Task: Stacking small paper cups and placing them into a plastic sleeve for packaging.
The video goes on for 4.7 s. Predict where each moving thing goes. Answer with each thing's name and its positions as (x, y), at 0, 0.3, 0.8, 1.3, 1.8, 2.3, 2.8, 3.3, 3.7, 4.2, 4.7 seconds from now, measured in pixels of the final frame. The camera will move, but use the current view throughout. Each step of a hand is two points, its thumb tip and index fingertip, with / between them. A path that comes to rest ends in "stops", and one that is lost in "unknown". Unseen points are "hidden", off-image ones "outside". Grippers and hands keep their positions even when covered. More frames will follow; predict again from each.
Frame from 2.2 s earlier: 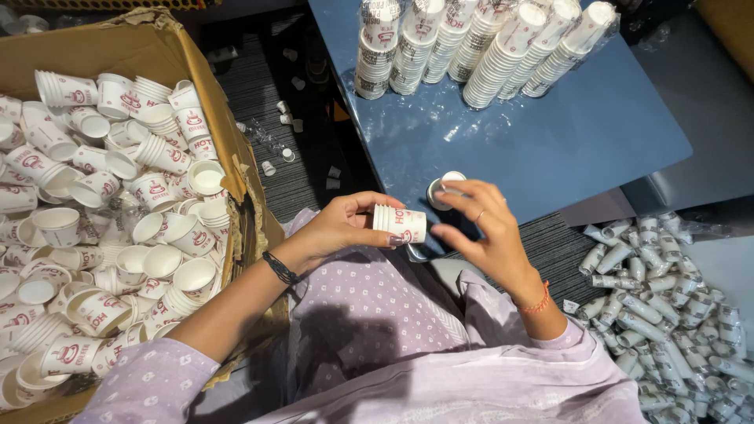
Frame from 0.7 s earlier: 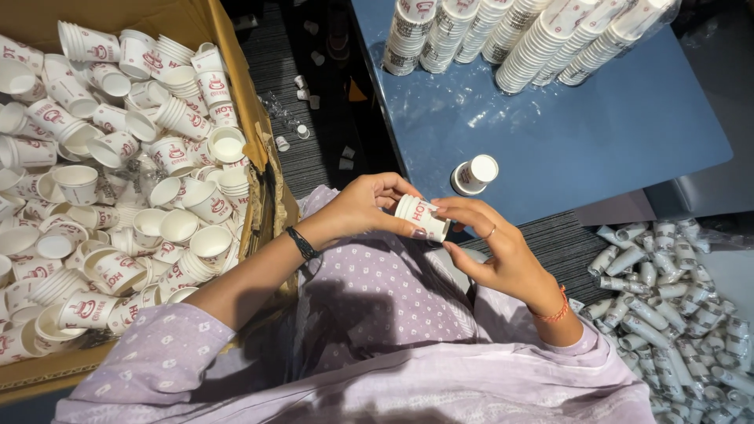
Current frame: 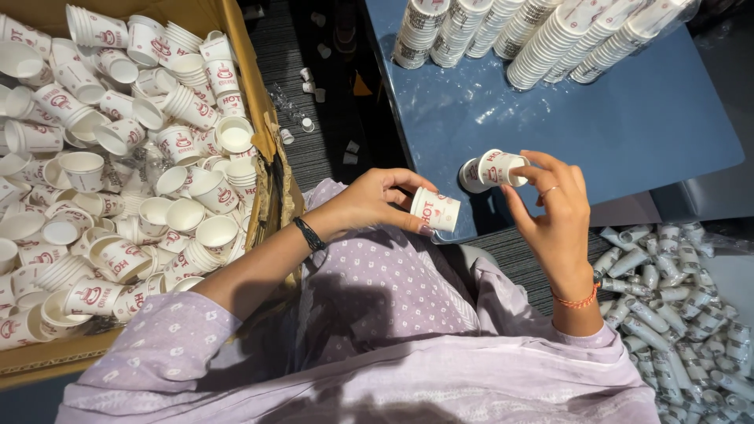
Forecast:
short stack of paper cups: (435, 211) (436, 211) (432, 196) (444, 219) (506, 164) (496, 165) hidden hidden hidden hidden hidden
handful of nested paper cups: hidden hidden hidden hidden hidden hidden hidden (184, 112) (145, 51) (438, 191) (423, 181)
small printed paper cup: hidden hidden (519, 170) (496, 161) hidden hidden hidden hidden hidden hidden hidden
left hand: (421, 229)/(434, 194) (421, 229)/(434, 194) (424, 218)/(430, 185) (426, 228)/(440, 188) (431, 224)/(442, 194) (405, 176)/(422, 154) (175, 105)/(142, 94) (208, 133)/(193, 114) (156, 68)/(149, 70) (420, 181)/(426, 197) (412, 171)/(419, 183)
right hand: (507, 187)/(517, 170) (468, 223)/(479, 187) (513, 187)/(530, 162) (439, 253)/(448, 212) (511, 176)/(523, 142) (460, 190)/(528, 140) (465, 195)/(537, 161) (463, 191)/(531, 155) (468, 192)/(539, 153) (456, 249)/(517, 198) (529, 198)/(546, 180)

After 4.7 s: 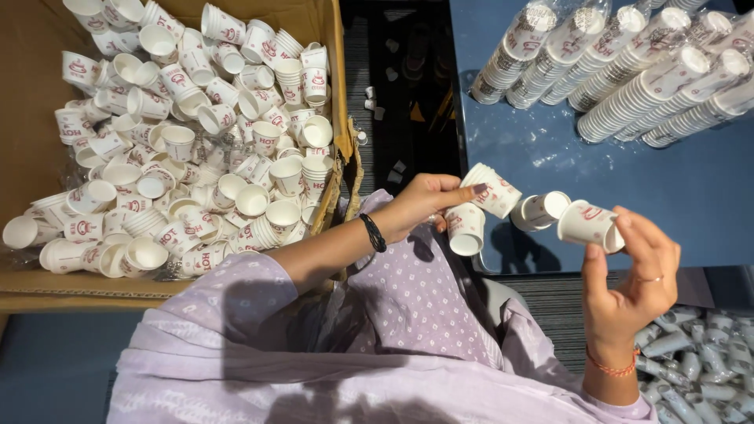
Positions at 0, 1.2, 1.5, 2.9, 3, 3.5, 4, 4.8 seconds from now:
handful of nested paper cups: (483, 203) (487, 218) (493, 227) (491, 219) (492, 219) (484, 193) (482, 196) (474, 194)
small printed paper cup: (590, 226) (560, 197) (549, 194) hidden hidden hidden hidden hidden
small printed paper cup: hidden hidden hidden hidden hidden (588, 205) (551, 174) hidden
left hand: (475, 191)/(478, 204) (486, 207)/(485, 219) (488, 227)/(488, 229) (488, 213)/(487, 222) (488, 213)/(489, 222) (485, 200)/(487, 198) (485, 203)/(486, 197) (476, 185)/(485, 192)
right hand: (592, 237)/(615, 222) (563, 207)/(564, 190) (538, 236)/(552, 207) (548, 212)/(557, 190) (550, 214)/(570, 189) (583, 227)/(616, 215) (554, 212)/(571, 182) (550, 197)/(596, 176)

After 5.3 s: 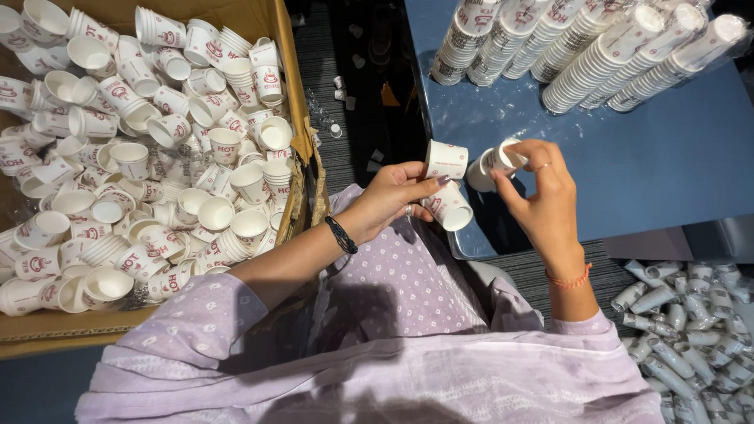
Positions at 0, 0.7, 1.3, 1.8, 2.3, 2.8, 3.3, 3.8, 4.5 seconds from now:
handful of nested paper cups: (448, 181) (442, 174) (451, 174) (453, 168) (468, 213) (534, 172) (513, 173) stops
short stack of paper cups: hidden hidden hidden hidden hidden hidden hidden (238, 57) (262, 39)
small printed paper cup: hidden (534, 190) (521, 173) hidden hidden hidden hidden hidden hidden
small printed paper cup: hidden hidden (462, 210) (548, 183) (523, 174) hidden hidden hidden hidden
left hand: (438, 182)/(448, 175) (432, 177)/(442, 172) (444, 189)/(451, 184) (441, 175)/(457, 181) (453, 198)/(468, 210) (466, 214)/(474, 237) (397, 131)/(422, 122) (241, 117)/(255, 110) (248, 54)/(254, 48)
right hand: (494, 174)/(510, 149) (524, 209)/(552, 196) (464, 240)/(482, 212) (540, 202)/(568, 190) (469, 246)/(497, 206) (533, 189)/(545, 172) (573, 211)/(603, 198) (585, 200)/(609, 186) (586, 207)/(629, 183)

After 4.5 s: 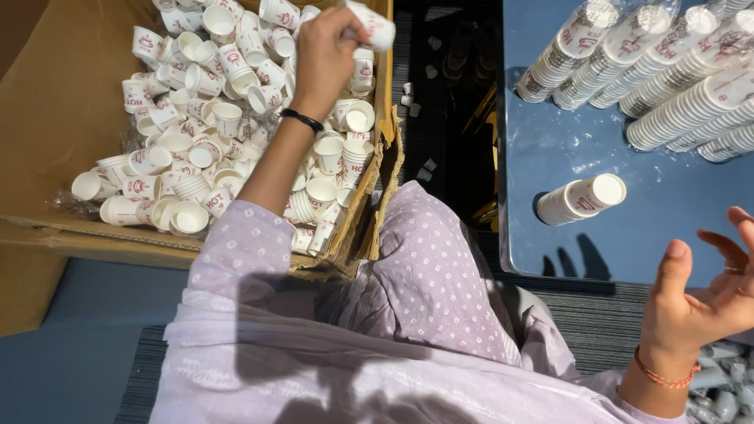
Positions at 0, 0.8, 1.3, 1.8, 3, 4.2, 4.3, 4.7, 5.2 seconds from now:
short stack of paper cups: (368, 26) (536, 198) (536, 223) (537, 220) (531, 228) stops
small printed paper cup: hidden (651, 216) (624, 189) (617, 195) hidden hidden hidden hidden hidden
left hand: (352, 39)/(360, 33) (511, 199)/(503, 190) (515, 216)/(505, 206) (516, 212)/(506, 203) (516, 210)/(525, 197) (517, 222)/(538, 195) (517, 223)/(538, 196) (518, 221)/(536, 196) (519, 215)/(534, 195)
right hand: (674, 247)/(734, 230) (621, 229)/(668, 230) (606, 202)/(627, 193) (523, 265)/(568, 226) (566, 259)/(622, 219) (634, 217)/(646, 214) (635, 215)/(646, 211) (647, 225)/(681, 216) (534, 266)/(581, 230)

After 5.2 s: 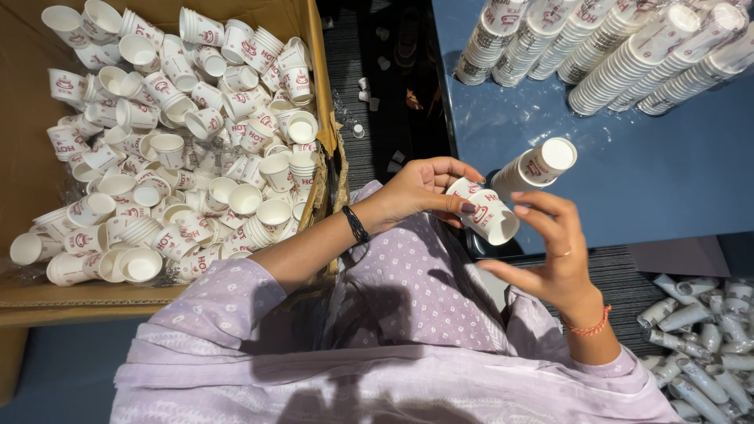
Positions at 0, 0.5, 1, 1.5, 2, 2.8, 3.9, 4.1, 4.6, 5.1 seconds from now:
short stack of paper cups: (482, 211) (478, 200) (484, 207) (487, 211) (584, 190) (558, 153) (560, 162) stops
short stack of paper cups: hidden hidden hidden hidden (301, 169) (301, 169) (301, 169) (301, 172) (283, 131) (490, 209)
small printed paper cup: hidden (586, 170) (553, 156) (553, 156) (553, 156) hidden hidden hidden hidden hidden
left hand: (468, 204)/(481, 181) (464, 199)/(481, 172) (469, 210)/(485, 187) (468, 212)/(486, 191) (467, 209)/(484, 168) (469, 211)/(490, 173) (282, 137)/(265, 122) (305, 174)/(290, 140) (291, 140)/(276, 118) (468, 220)/(467, 212)
right hand: (489, 251)/(523, 209) (571, 189)/(600, 179) (565, 184)/(581, 169) (558, 193)/(579, 155) (542, 208)/(610, 198) (535, 174)/(579, 137) (498, 207)/(560, 161) (497, 210)/(560, 162) (510, 216)/(596, 158) (493, 255)/(533, 217)

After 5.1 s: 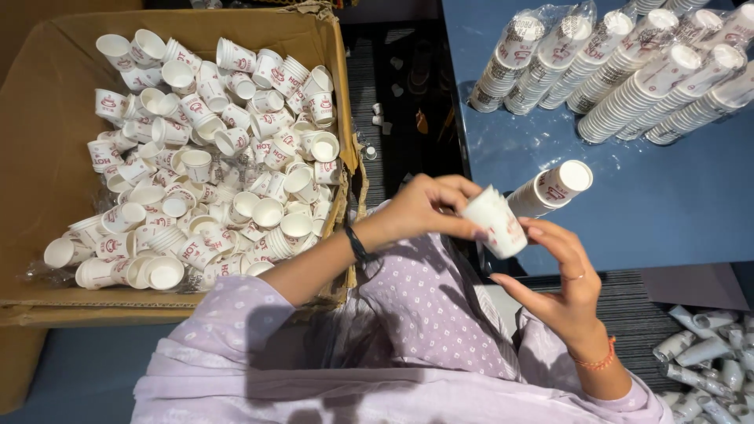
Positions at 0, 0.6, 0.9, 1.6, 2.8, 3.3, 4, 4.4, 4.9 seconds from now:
short stack of paper cups: (495, 223) (482, 210) (482, 207) (479, 209) (474, 204) (318, 110) hidden hidden hidden
clear plastic sleeve: hidden hidden hidden hidden hidden hidden hidden (257, 101) (363, 115)
small printed paper cup: hidden (593, 215) (598, 178) (562, 174) hidden hidden hidden hidden hidden
small printed paper cup: hidden hidden hidden (510, 228) (562, 169) (561, 181) stops
left hand: (474, 235)/(473, 227) (466, 214)/(478, 206) (469, 209)/(479, 203) (470, 219)/(485, 205) (469, 210)/(472, 205) (346, 104)/(333, 106) (250, 160)/(251, 161) (245, 71)/(236, 73) (310, 56)/(294, 54)
right hand: (498, 269)/(536, 233) (578, 236)/(627, 223) (597, 190)/(620, 174) (505, 251)/(534, 227) (566, 192)/(578, 171) (615, 256)/(620, 242) (601, 270)/(631, 219) (618, 282)/(673, 236) (512, 262)/(516, 249)

